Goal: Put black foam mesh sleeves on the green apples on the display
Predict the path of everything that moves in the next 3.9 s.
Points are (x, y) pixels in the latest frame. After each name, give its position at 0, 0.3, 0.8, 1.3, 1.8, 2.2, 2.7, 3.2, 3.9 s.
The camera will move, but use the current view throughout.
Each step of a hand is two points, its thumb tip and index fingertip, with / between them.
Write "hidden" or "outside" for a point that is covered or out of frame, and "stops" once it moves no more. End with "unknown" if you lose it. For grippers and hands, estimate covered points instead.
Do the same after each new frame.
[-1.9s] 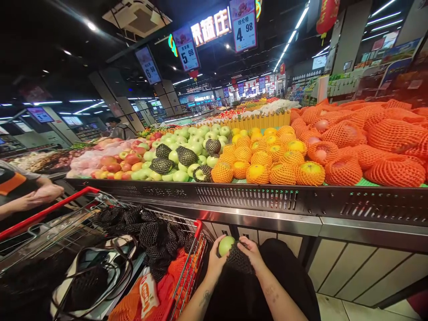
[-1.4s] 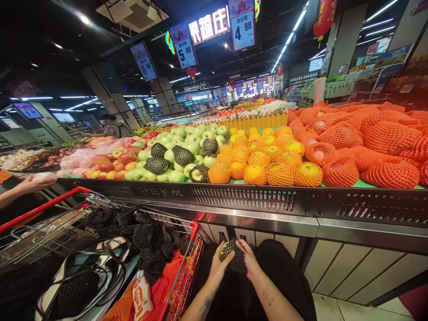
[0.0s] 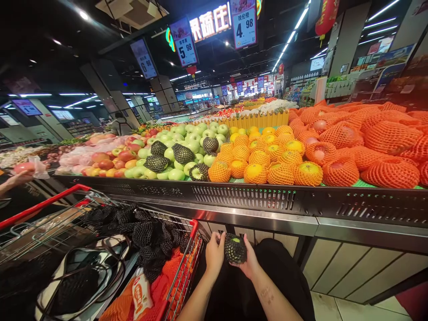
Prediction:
green apple: (235, 249) (236, 242) (232, 236) (226, 238) (230, 238) (231, 241) (235, 245) (234, 248) (237, 244)
black foam mesh sleeve: (235, 251) (236, 245) (232, 237) (228, 240) (231, 238) (232, 240) (235, 242) stops
left hand: (225, 233)/(223, 241) (224, 239)/(223, 236) (236, 243)/(224, 226) (229, 238)/(217, 223) (239, 243)/(226, 226) (242, 257)/(228, 228) (245, 263)/(233, 228) (240, 261)/(232, 231) (244, 262)/(231, 231)
right hand: (245, 233)/(231, 242) (245, 232)/(236, 236) (239, 240)/(238, 235) (231, 252)/(233, 234) (241, 239)/(237, 240) (240, 238)/(238, 235) (242, 235)/(241, 236) (239, 240)/(238, 240) (238, 240)/(235, 238)

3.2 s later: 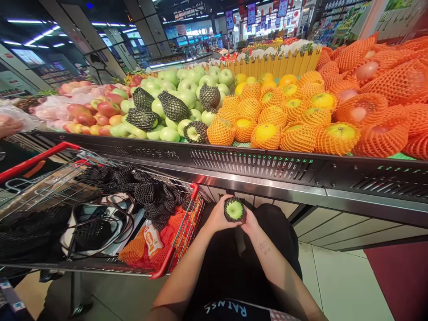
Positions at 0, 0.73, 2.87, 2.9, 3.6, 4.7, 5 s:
green apple: (234, 210) (237, 208) (168, 82) stops
black foam mesh sleeve: (235, 210) (234, 209) (168, 81) stops
black foam mesh sleeve: hidden hidden hidden hidden (148, 192) (225, 210) (227, 214)
left hand: (239, 223)/(233, 197) (243, 223)/(232, 196) (148, 58)/(148, 59) (143, 62)/(144, 62) (166, 200)/(162, 198) (212, 212)/(220, 208) (214, 219)/(222, 218)

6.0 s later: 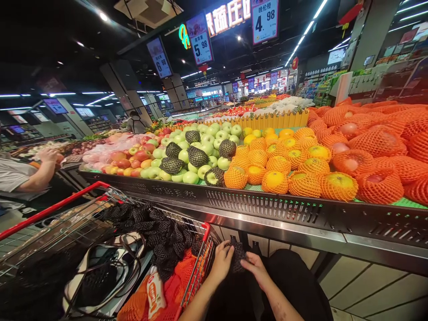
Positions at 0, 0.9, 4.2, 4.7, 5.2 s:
black foam mesh sleeve: (237, 256) (236, 253) hidden (236, 276) (243, 292)
green apple: hidden hidden (215, 140) (216, 169) (230, 242)
left hand: (232, 248)/(236, 250) (238, 256)/(233, 254) (218, 150)/(210, 129) (210, 170)/(216, 156) (219, 231)/(235, 235)

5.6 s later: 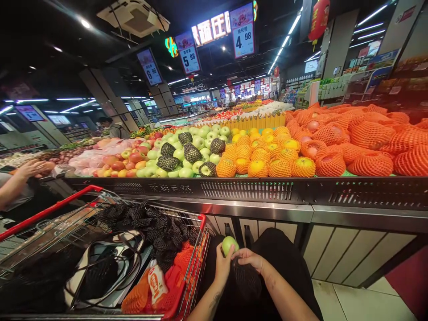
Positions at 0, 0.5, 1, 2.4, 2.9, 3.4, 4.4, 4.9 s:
black foam mesh sleeve: (245, 276) (246, 263) (243, 260) (246, 264) (239, 244) (244, 238) (244, 241) (242, 243)
green apple: (229, 246) (230, 245) hidden (242, 265) (239, 245) (244, 239) (243, 242) (241, 243)
right hand: (239, 264)/(233, 259) (241, 245)/(241, 244) (241, 242)/(239, 242) (239, 239)/(243, 249) (245, 234)/(236, 240) (253, 230)/(241, 233) (250, 232)/(241, 234) (249, 232)/(242, 233)

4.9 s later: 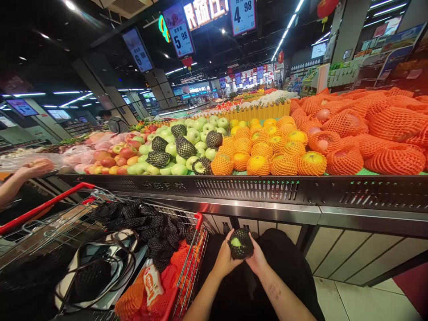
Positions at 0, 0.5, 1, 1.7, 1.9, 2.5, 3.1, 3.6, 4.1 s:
black foam mesh sleeve: (241, 244) (241, 239) (239, 234) (241, 239) (243, 238) (238, 233) (240, 243) (232, 239) (229, 238)
green apple: (239, 244) (240, 237) (237, 233) (236, 238) (236, 238) (232, 238) (244, 239) (236, 244) (231, 242)
left hand: (245, 258)/(235, 230) (248, 249)/(230, 222) (238, 240)/(229, 220) (237, 249)/(236, 225) (238, 250)/(235, 226) (237, 248)/(229, 228) (245, 252)/(236, 230) (241, 247)/(232, 236) (237, 243)/(227, 234)
right hand: (248, 233)/(241, 233) (250, 231)/(242, 231) (245, 239)/(244, 229) (246, 234)/(243, 232) (247, 233)/(244, 231) (239, 246)/(243, 225) (237, 250)/(247, 226) (236, 256)/(239, 228) (238, 254)/(236, 230)

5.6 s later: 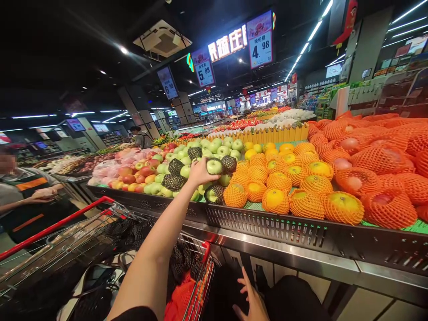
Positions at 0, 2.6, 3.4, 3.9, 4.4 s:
green apple: (214, 167) (215, 176) stops
black foam mesh sleeve: hidden (247, 303) (239, 288) (243, 296) (231, 287)
left hand: (219, 176)/(209, 160) (236, 308)/(238, 303) (238, 283)/(231, 282) unknown
right hand: (239, 307)/(246, 270) (254, 284)/(244, 282) (248, 291)/(245, 283) (250, 295)/(251, 290) (256, 276)/(243, 286)

